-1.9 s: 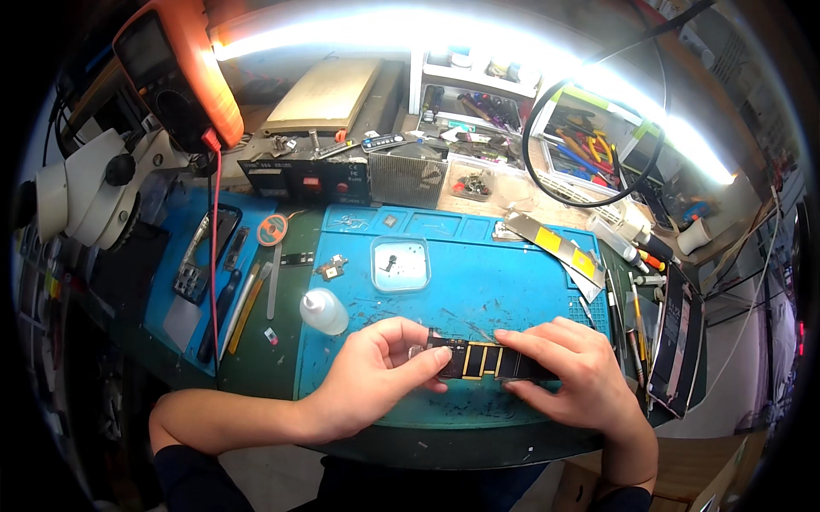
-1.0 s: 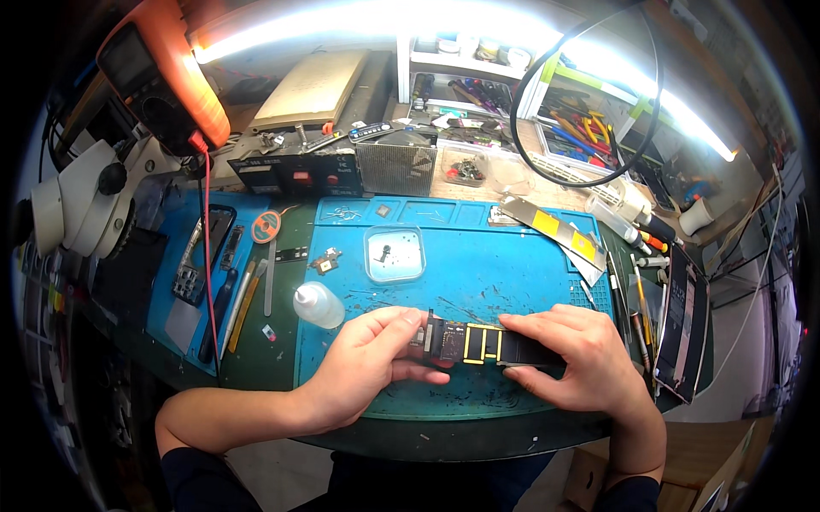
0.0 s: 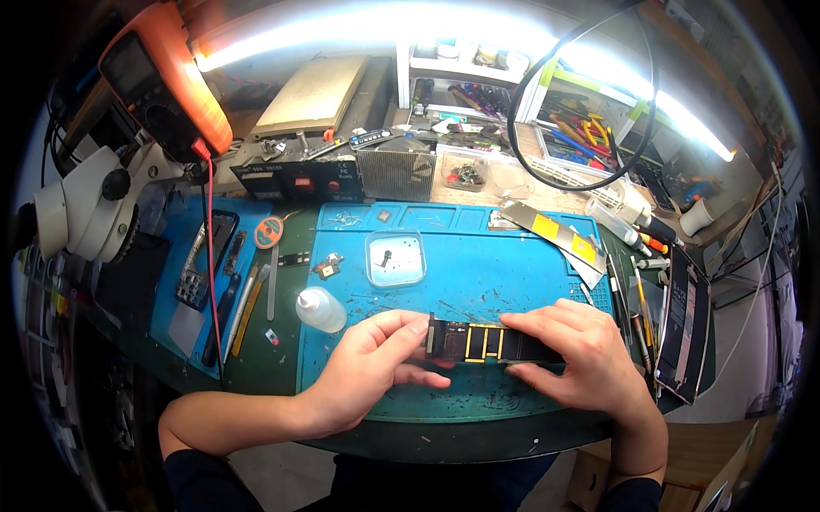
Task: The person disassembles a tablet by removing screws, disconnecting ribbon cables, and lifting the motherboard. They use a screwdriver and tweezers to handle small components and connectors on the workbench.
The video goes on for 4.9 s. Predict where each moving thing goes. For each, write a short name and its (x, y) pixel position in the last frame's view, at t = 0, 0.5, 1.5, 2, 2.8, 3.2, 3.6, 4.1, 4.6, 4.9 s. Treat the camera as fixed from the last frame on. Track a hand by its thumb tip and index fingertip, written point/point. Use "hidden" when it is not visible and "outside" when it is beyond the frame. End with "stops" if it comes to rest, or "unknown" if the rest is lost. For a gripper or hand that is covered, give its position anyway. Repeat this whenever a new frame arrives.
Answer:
long black tablet motherboard: (512, 344) (518, 337) (527, 321) (481, 345) (439, 337) (446, 352) (446, 357) (440, 367) stops
silver tweezers with yellow label: (642, 307) (642, 307) (642, 307) (642, 307) (643, 308) (643, 308) (640, 350) (563, 423) stops
left hand: (419, 320)/(443, 327) (434, 344)/(433, 309) (432, 340)/(434, 323) (391, 334)/(399, 308) (446, 342)/(452, 329) (453, 377)/(476, 339) (474, 381)/(508, 364) (465, 408)/(508, 384) stops
right hand: (515, 369)/(507, 321) (520, 362)/(511, 311) (519, 349)/(521, 296) (508, 366)/(506, 340) (649, 336)/(653, 336) (650, 331)/(653, 330) (668, 339)/(663, 322) (542, 423)/(550, 400) (547, 419)/(545, 406) (545, 420)/(544, 406)

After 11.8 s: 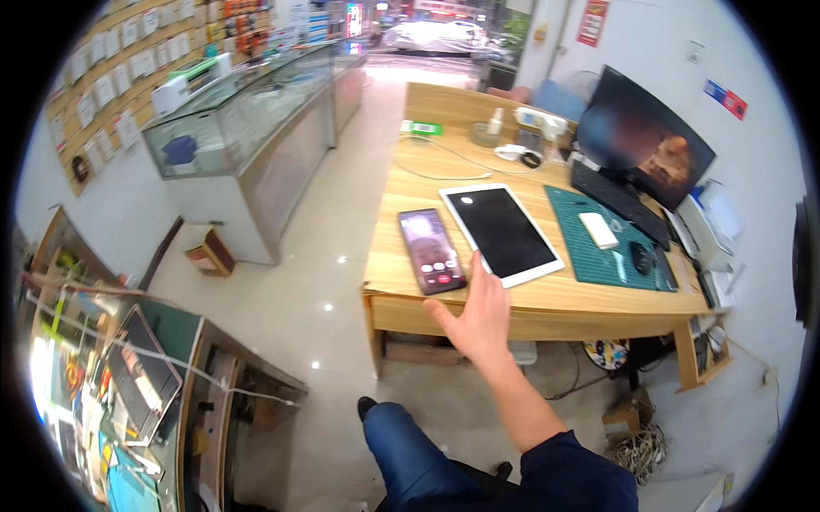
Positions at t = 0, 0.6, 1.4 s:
smartphone with lit screen: (430, 251) (278, 328) (126, 393)
right hand: (425, 305)/(477, 254) (308, 377)/(295, 301) (149, 438)/(132, 407)

